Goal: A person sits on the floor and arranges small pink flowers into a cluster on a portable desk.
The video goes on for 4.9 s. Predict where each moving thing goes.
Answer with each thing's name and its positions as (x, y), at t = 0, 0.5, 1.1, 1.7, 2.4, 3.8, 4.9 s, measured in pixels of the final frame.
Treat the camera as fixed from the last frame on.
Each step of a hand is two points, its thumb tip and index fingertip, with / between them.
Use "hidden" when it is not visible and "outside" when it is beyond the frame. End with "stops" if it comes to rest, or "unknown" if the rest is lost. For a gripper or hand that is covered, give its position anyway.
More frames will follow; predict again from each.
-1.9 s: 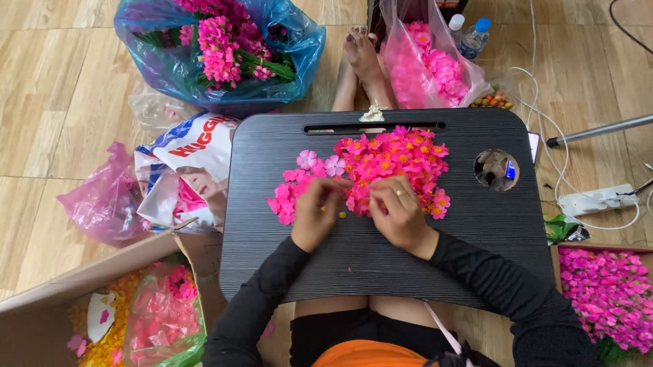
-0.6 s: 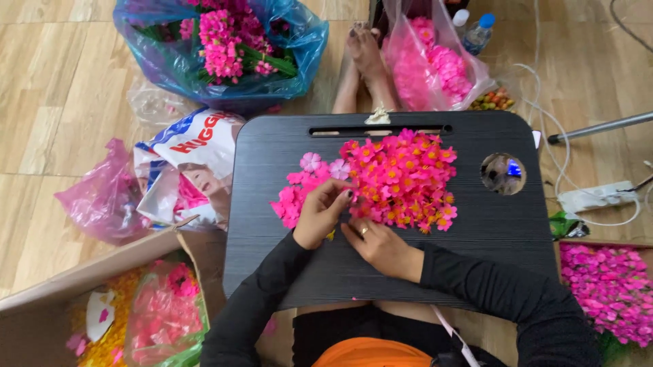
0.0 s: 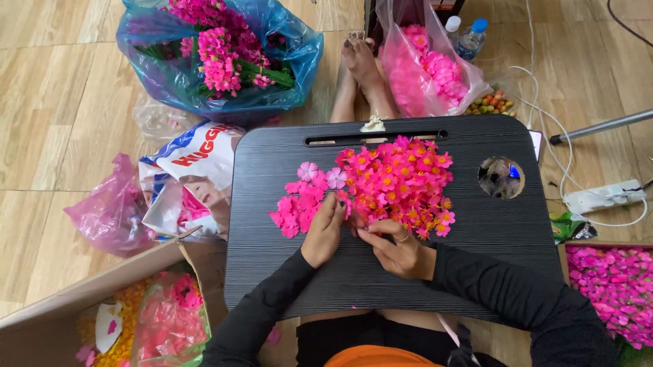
small pink flower with yellow center: (348, 209) (359, 216) (364, 216) (362, 213) (366, 214) hidden hidden
left hand: (342, 201)/(352, 210) (350, 207)/(357, 199) (358, 214)/(363, 210) (358, 212)/(353, 207) (358, 213)/(366, 204) (329, 199)/(340, 183) (336, 196)/(344, 211)
right hand: (374, 239)/(359, 232) (378, 226)/(371, 217) (373, 221)/(371, 215) (373, 225)/(370, 216) (373, 224)/(371, 217) (330, 238)/(324, 234) (362, 225)/(355, 221)

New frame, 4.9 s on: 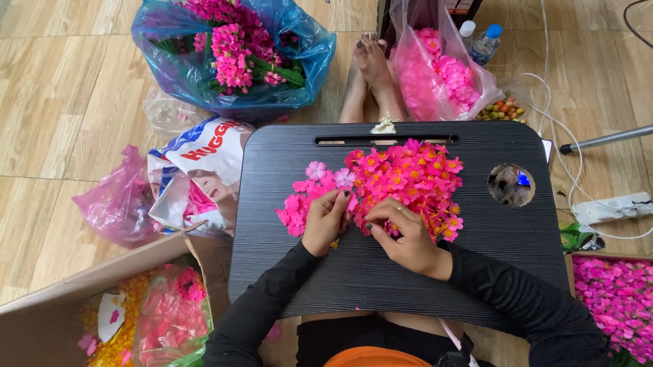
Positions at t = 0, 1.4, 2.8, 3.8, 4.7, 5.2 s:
small pink flower with yellow center: (350, 201) (371, 213) hidden hidden hidden hidden
small pink flower with yellow center: hidden hidden (345, 199) (366, 208) stops
left hand: (344, 193)/(351, 208) (366, 216)/(367, 210) (345, 196)/(351, 202) (362, 206)/(363, 201) stops
right hand: (370, 223)/(364, 219) (375, 216)/(378, 213) (366, 224)/(357, 220) (368, 212)/(372, 214) (364, 212)/(368, 217) (370, 206)/(372, 211)

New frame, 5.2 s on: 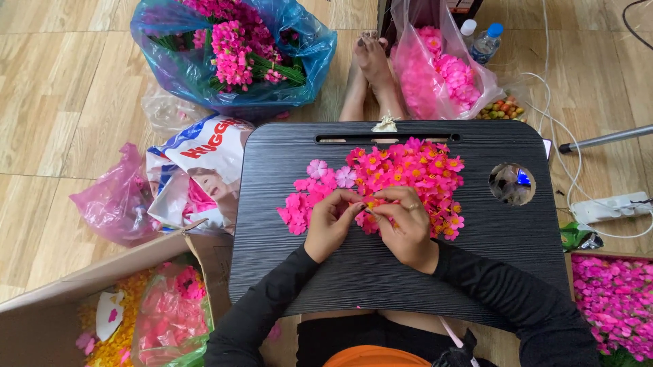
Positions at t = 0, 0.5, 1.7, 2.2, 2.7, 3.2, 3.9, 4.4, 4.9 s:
small pink flower with yellow center: hidden hidden (355, 197) (364, 200) (363, 207) (398, 185) hidden hidden hidden
small pink flower with yellow center: hidden hidden hidden hidden hidden hidden (328, 224) (362, 209) (375, 220)
left hand: (364, 204)/(365, 199) (359, 211)/(366, 209) (352, 201)/(353, 188) (357, 201)/(362, 191) (359, 205)/(367, 198) (340, 209)/(344, 204) (328, 234)/(334, 229) (358, 206)/(362, 205) (373, 220)/(376, 215)
right hand: (370, 204)/(372, 209) (368, 211)/(371, 215) (354, 228)/(355, 221) (364, 209)/(367, 204) (365, 210)/(369, 209) (391, 188)/(394, 189) (342, 232)/(336, 229) (368, 232)/(360, 225) (376, 229)/(376, 218)

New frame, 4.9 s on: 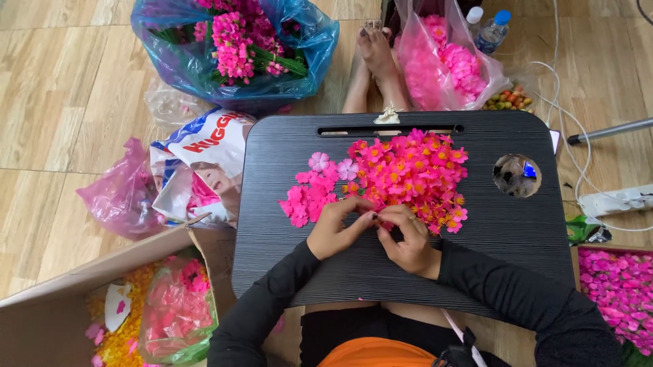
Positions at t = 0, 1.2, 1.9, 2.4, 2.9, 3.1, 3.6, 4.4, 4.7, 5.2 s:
small pink flower with yellow center: hidden hidden hidden hidden (353, 197) (364, 198) (368, 203) (399, 194) hidden hidden
left hand: (373, 217)/(376, 211) (362, 219)/(372, 210) (302, 228)/(313, 212) (312, 221)/(317, 213) (359, 201)/(347, 186) (362, 202)/(363, 192) (358, 199)/(363, 188) (336, 192)/(344, 188) (339, 191)/(339, 192) (337, 198)/(338, 186)
right hand: (376, 225)/(376, 214) (383, 213)/(375, 205) (316, 256)/(316, 254) (357, 238)/(346, 231) (371, 207)/(366, 201) (371, 207)/(366, 200) (372, 210)/(370, 204) (393, 193)/(397, 189) (381, 200)/(380, 188) (368, 200)/(358, 191)

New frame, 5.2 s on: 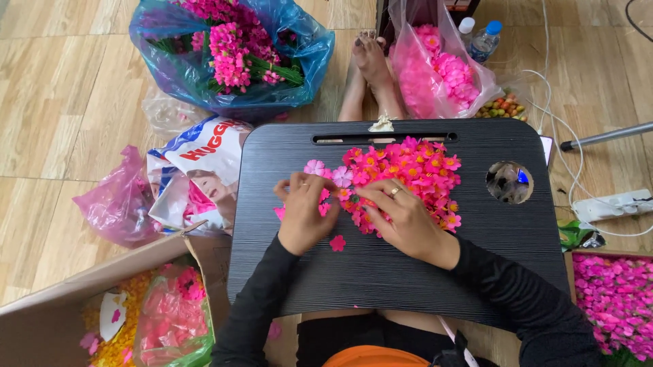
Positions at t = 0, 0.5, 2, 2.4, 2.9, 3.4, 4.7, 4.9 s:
small pink flower with yellow center: hidden hidden (354, 195) (360, 203) stops
left hand: (334, 202)/(335, 190) (320, 184)/(325, 179) (344, 195)/(351, 185) (355, 200)/(354, 193) (359, 203)/(359, 200) stops
right hand: (365, 204)/(355, 194) (378, 196)/(363, 192) (368, 216)/(355, 201) (368, 215)/(362, 200) (372, 211)/(363, 195) (376, 209)/(367, 202) (374, 208)/(373, 204) (370, 211)/(373, 202)

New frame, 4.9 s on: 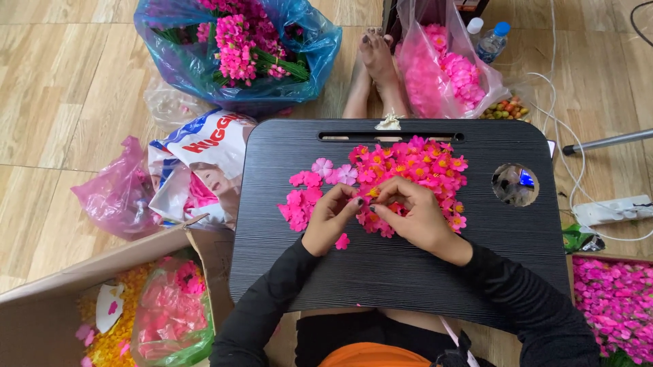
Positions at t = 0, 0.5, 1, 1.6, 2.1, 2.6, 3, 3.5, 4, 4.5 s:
bunch of flat pink petals: (302, 201) (302, 201) (302, 201) (302, 201) (304, 198) (311, 201) (309, 204) (304, 208) (304, 210) (314, 227)
single flat pink petal: (342, 242) (342, 242) (342, 242) (342, 242) (324, 212) hidden hidden hidden hidden hidden
small pink flower with yellow center: (365, 203) (370, 205) (371, 208) (406, 192) hidden hidden hidden hidden hidden hidden
left hand: (360, 201)/(361, 200) (365, 203)/(367, 202) (365, 206)/(369, 207) (297, 197)/(295, 198) (337, 209)/(309, 169) (330, 212)/(311, 194) (330, 213)/(316, 194) (321, 217)/(317, 191) (312, 210)/(306, 192) (323, 224)/(311, 231)
right hand: (374, 209)/(377, 200) (373, 205)/(374, 197) (371, 210)/(377, 210) (406, 197)/(406, 187) (377, 267)/(370, 261) (375, 272)/(367, 268) (323, 236)/(335, 209) (318, 248)/(326, 226) (350, 271)/(354, 267) (349, 274)/(351, 267)

